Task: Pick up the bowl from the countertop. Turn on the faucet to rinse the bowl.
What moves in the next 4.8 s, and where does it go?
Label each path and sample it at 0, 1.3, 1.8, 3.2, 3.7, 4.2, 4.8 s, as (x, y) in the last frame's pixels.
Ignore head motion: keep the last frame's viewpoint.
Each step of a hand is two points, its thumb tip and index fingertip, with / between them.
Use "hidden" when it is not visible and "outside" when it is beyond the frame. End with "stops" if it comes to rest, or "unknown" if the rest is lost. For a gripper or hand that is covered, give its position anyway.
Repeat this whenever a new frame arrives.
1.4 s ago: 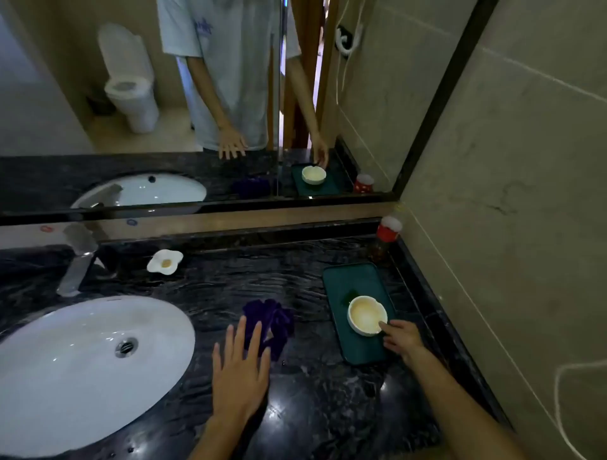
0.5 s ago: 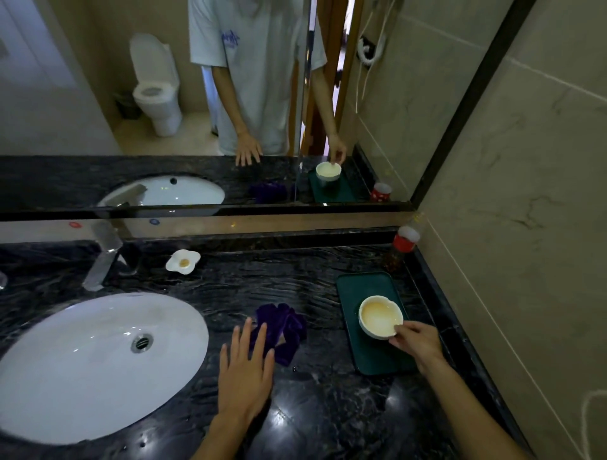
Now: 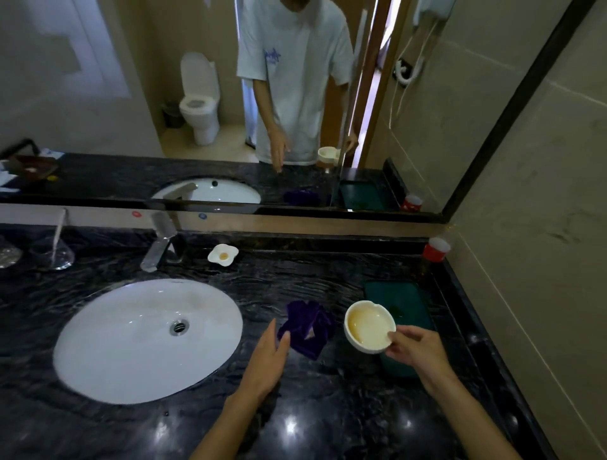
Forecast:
small white bowl: (369, 326) (170, 328) (129, 310) (161, 293) (160, 290) (162, 298) (163, 303)
chrome faucet lever: (164, 225) (164, 225) (164, 225) (176, 226) (179, 223) stops
left hand: (290, 332)/(273, 318) (142, 328)/(153, 331) (105, 313)/(115, 313) (142, 291)/(152, 292) (141, 289)/(151, 288) (144, 292)/(154, 294) (146, 300)/(157, 302)
right hand: (389, 336)/(389, 332) (189, 324)/(187, 318) (145, 295)/(151, 292) (175, 232)/(162, 241) (176, 274)/(174, 270) (174, 294)/(166, 296) (174, 290)/(172, 294)

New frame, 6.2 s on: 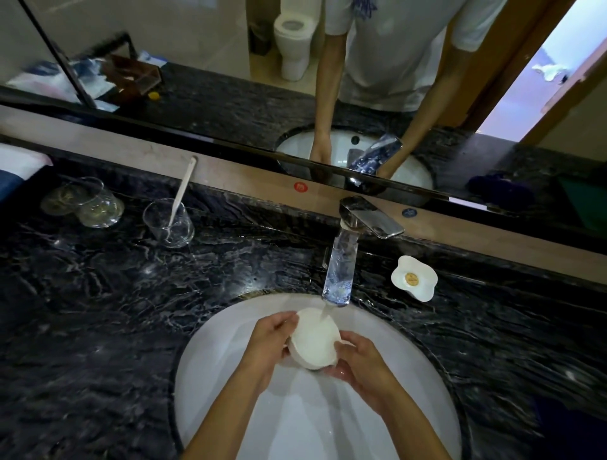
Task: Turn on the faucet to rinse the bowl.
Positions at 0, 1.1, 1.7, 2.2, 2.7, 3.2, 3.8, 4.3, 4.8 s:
small white bowl: (314, 338) (317, 338) (316, 339) (319, 338) (317, 336) (322, 338) stops
left hand: (295, 318)/(303, 314) (297, 337)/(307, 329) (294, 331)/(304, 323) (297, 323)/(302, 310) (300, 317)/(305, 309) (306, 307)/(320, 318) (333, 324)/(332, 303) (331, 316)/(332, 307) (330, 316)/(328, 303)
right hand: (334, 344)/(326, 337) (339, 327)/(336, 317) (338, 337)/(336, 320) (339, 342)/(336, 326) (337, 341)/(329, 335) (323, 357)/(330, 330) (323, 349)/(326, 313) (312, 372)/(326, 310) (316, 349)/(325, 307)

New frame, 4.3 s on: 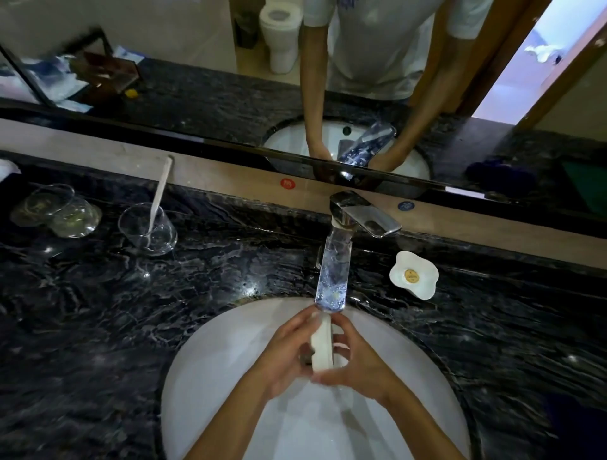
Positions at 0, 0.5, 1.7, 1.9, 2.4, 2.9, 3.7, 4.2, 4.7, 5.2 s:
small white bowl: (322, 342) (320, 344) (320, 343) (317, 342) (317, 342) (314, 337) (311, 336) (316, 342) (311, 347) (321, 340)
left hand: (326, 320)/(328, 310) (325, 320)/(323, 306) (324, 343)/(321, 308) (321, 334)/(320, 309) (323, 329)/(320, 307) (316, 335)/(313, 309) (306, 324)/(306, 305) (305, 326)/(311, 326) (296, 319)/(303, 328) (308, 343)/(308, 319)
right hand: (308, 383)/(322, 313) (312, 357)/(320, 310) (310, 365)/(312, 316) (307, 375)/(313, 315) (305, 365)/(315, 309) (299, 371)/(316, 309) (327, 344)/(319, 332) (334, 330)/(327, 334) (323, 370)/(318, 347) (343, 338)/(334, 329)

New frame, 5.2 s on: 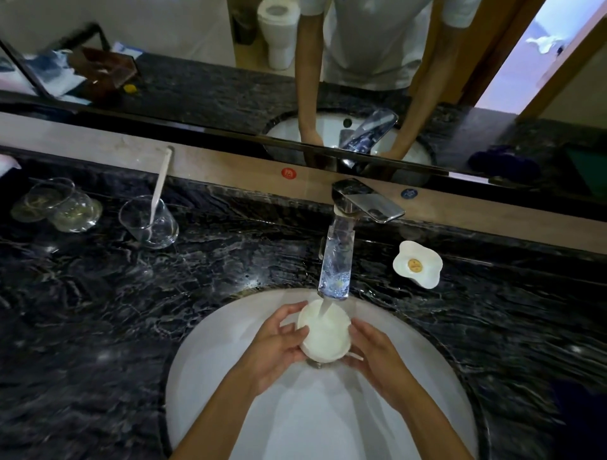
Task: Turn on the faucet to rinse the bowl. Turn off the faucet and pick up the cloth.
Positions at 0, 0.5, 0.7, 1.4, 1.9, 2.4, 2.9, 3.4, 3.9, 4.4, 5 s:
small white bowl: (324, 331) (322, 336) (323, 335) (327, 343) (322, 345) (319, 341) (327, 362) (341, 375) (373, 403) (394, 425) (425, 447)
chrome faucet lever: (369, 200) (369, 200) (369, 200) (369, 200) (369, 200) (367, 213) stops
dark purple cloth: (580, 418) (580, 418) (580, 418) (580, 418) (580, 418) (580, 418) (580, 418) (580, 418) (580, 418) (556, 428) (555, 411)
left hand: (312, 333)/(311, 309) (303, 338)/(312, 326) (306, 325)/(308, 318) (307, 342)/(307, 329) (301, 350)/(307, 334) (297, 344)/(300, 326) (303, 381)/(303, 339) (307, 398)/(323, 362) (353, 431)/(345, 380) outside/(374, 427) outside/(401, 441)
right hand: (347, 328)/(337, 320) (340, 321)/(336, 324) (343, 332)/(328, 335) (350, 336)/(337, 337) (403, 228)/(368, 247) (383, 250)/(376, 278) (353, 378)/(342, 360) (374, 390)/(359, 361) (434, 419)/(430, 394) outside outside

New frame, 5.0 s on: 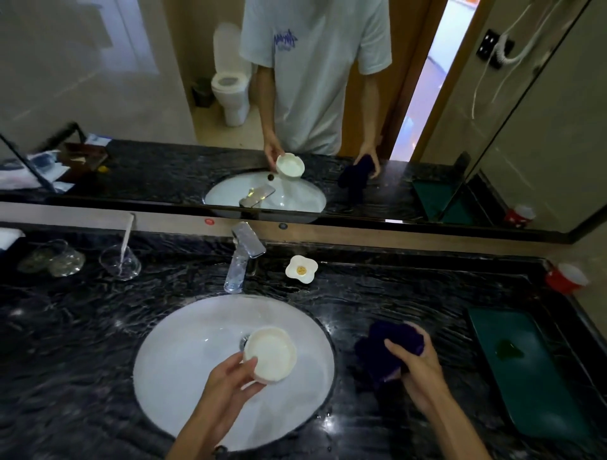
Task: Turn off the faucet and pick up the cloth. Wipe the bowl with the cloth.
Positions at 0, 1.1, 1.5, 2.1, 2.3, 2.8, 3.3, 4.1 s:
small white bowl: (269, 355) (254, 378) (254, 365) (260, 346) (258, 349) (248, 351) (255, 347) (240, 365)
dark purple cloth: (387, 349) (281, 385) (278, 378) (269, 375) (266, 378) (260, 377) stops
left hand: (256, 364)/(261, 357) (248, 373)/(257, 372) (244, 365)/(256, 365) (248, 346)/(255, 347) (244, 351)/(251, 349) (242, 352)/(248, 355) (252, 340)/(251, 353) (236, 349)/(251, 364)
right hand: (383, 346)/(396, 329) (274, 416)/(268, 357) (277, 399)/(247, 364) (219, 404)/(247, 363) (228, 405)/(245, 365) (224, 396)/(235, 369) (217, 388)/(234, 370) (221, 404)/(234, 385)

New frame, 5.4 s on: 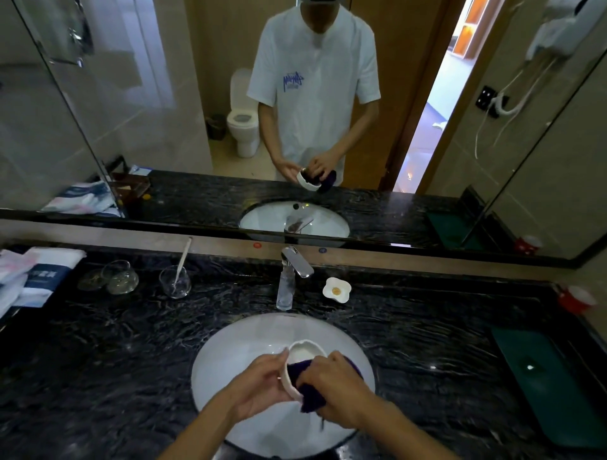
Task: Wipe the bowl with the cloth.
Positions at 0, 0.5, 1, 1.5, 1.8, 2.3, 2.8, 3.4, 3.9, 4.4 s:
small white bowl: (303, 369) (298, 376) (305, 367) (308, 369) (310, 356) (319, 360) (312, 365) (311, 367) (307, 367) (320, 368)
dark purple cloth: (318, 382) (311, 379) (355, 375) (346, 379) (323, 396) (360, 367) (343, 380) (345, 380) (329, 417) (352, 425)
left hand: (294, 353)/(308, 364) (298, 358)/(310, 367) (295, 350)/(308, 357) (298, 350)/(312, 356) (295, 350)/(307, 353) (306, 359)/(313, 372) (303, 360)/(310, 368) (290, 372)/(292, 387) (283, 373)/(288, 384) (295, 374)/(301, 389)
right hand: (312, 406)/(303, 391) (310, 413)/(308, 370) (361, 365)/(342, 357) (320, 364)/(318, 349) (322, 380)/(323, 352) (342, 357)/(324, 338) (333, 371)/(325, 347) (326, 363)/(325, 343) (341, 361)/(314, 372) (363, 371)/(333, 382)

